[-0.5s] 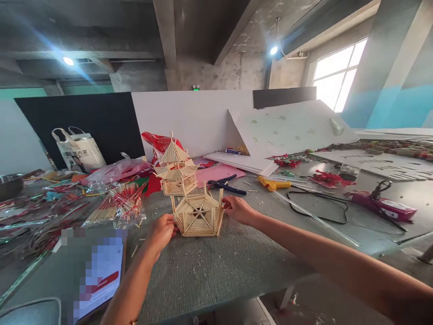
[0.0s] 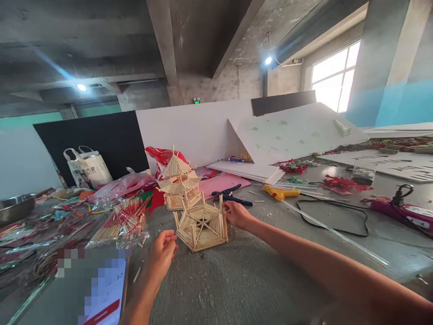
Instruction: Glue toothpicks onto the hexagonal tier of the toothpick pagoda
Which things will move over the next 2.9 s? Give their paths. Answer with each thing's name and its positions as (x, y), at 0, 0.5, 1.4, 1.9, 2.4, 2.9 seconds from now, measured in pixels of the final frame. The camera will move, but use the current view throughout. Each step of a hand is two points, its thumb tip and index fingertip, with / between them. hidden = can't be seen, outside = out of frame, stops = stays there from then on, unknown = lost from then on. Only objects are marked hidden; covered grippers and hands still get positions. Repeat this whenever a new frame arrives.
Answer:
hexagonal toothpick tier with corner posts: (202, 226) (200, 226) (200, 229) (201, 229) (203, 233) (202, 239)
left hand: (194, 237)/(195, 231) (197, 253)/(200, 241) (198, 261)/(205, 244) (198, 261)/(204, 245) (200, 273)/(208, 253) (193, 284)/(200, 258)
right hand: (246, 211)/(243, 210) (248, 214)/(239, 212) (248, 215)/(241, 214) (248, 215)/(241, 214) (250, 215)/(240, 213) (250, 220)/(237, 216)

